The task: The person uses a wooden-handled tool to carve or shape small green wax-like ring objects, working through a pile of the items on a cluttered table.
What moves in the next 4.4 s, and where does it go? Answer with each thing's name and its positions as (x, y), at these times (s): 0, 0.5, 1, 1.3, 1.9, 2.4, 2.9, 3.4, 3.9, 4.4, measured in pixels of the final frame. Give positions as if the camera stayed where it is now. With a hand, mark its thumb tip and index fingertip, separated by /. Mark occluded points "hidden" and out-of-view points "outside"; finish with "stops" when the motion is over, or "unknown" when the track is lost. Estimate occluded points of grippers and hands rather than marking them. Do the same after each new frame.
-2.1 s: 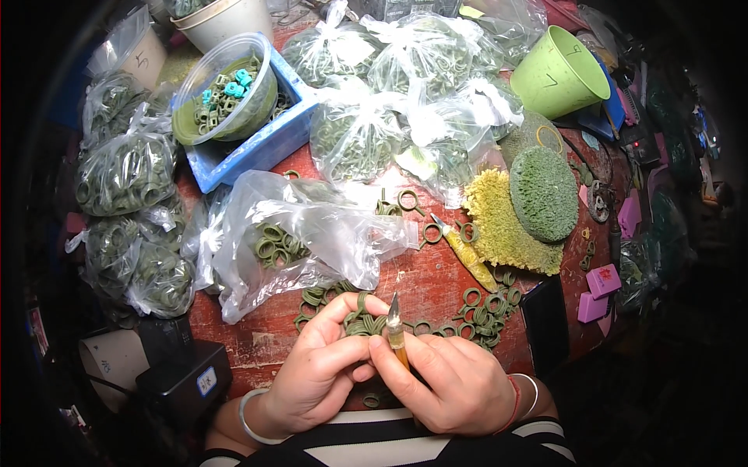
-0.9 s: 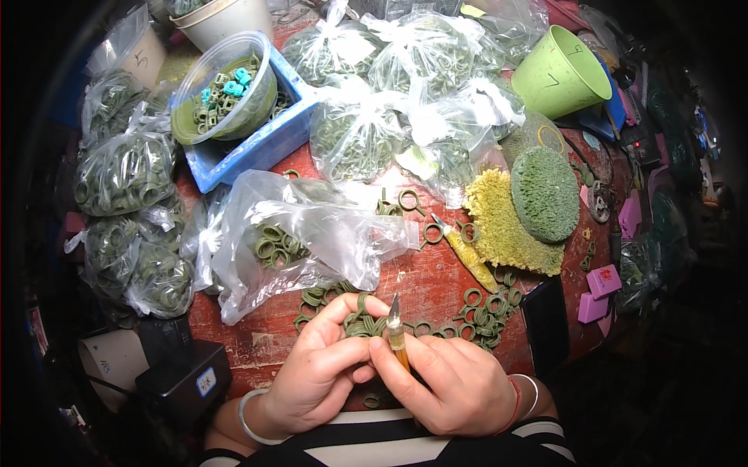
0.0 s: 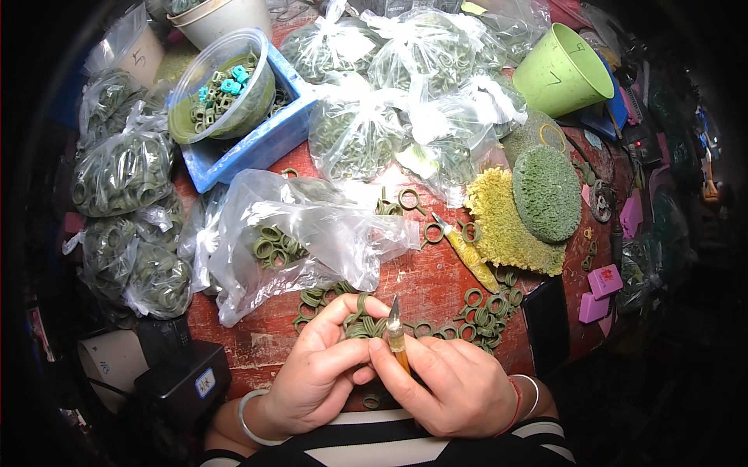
wooden-handled craft knife: (399, 350) (398, 351) (399, 351) (398, 351) (398, 350) (399, 354) (400, 352) (402, 352) (415, 353) (419, 346)
right hand: (403, 379)/(380, 345) (403, 380)/(380, 346) (398, 381)/(385, 349) (399, 382)/(384, 349) (396, 382)/(383, 348) (401, 381)/(383, 350) (400, 378)/(384, 348) (398, 381)/(387, 348) (405, 382)/(391, 350) (409, 373)/(399, 338)

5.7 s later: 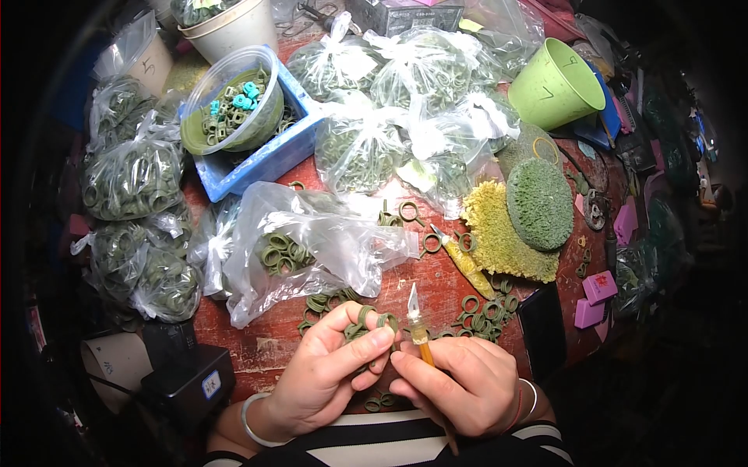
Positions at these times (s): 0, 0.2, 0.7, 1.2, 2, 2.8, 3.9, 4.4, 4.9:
wooden-handled craft knife: (425, 353) (426, 355) (408, 360) (409, 376) (411, 389) (410, 388) (407, 388) stops
left hand: (379, 332)/(374, 325) (383, 339)/(375, 326) (384, 345)/(378, 312) (388, 349)/(385, 314) (389, 352)/(384, 316) unknown
right hand: (402, 386)/(404, 353) (397, 423)/(403, 356) (403, 388)/(395, 353) (393, 404)/(395, 373) (393, 423)/(399, 391) (392, 418)/(397, 393) (391, 417)/(404, 392) (394, 415)/(401, 392) (394, 409)/(400, 387)

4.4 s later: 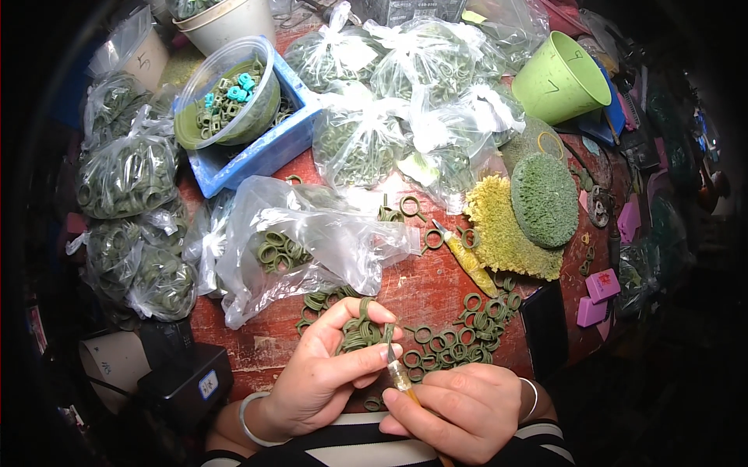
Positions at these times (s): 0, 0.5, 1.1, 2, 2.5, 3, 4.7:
right hand: (394, 418)/(401, 394) (394, 411)/(401, 389) (398, 408)/(400, 386) (403, 398)/(392, 378) stops

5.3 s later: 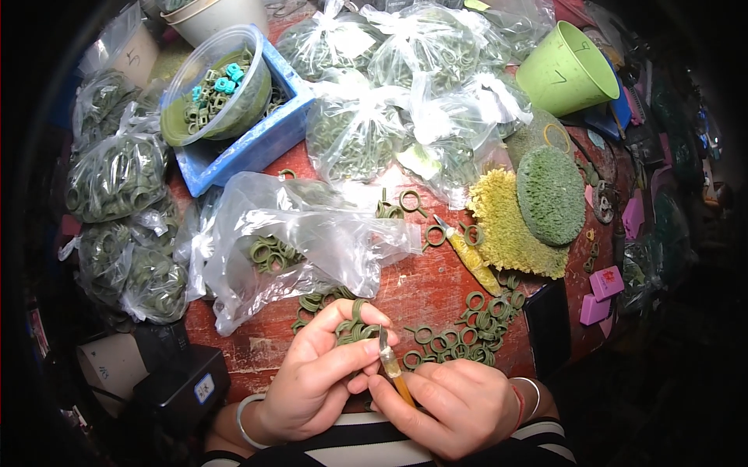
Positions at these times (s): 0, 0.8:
wooden-handled craft knife: (397, 381) (426, 355)
right hand: (403, 401)/(387, 380) (399, 377)/(404, 348)

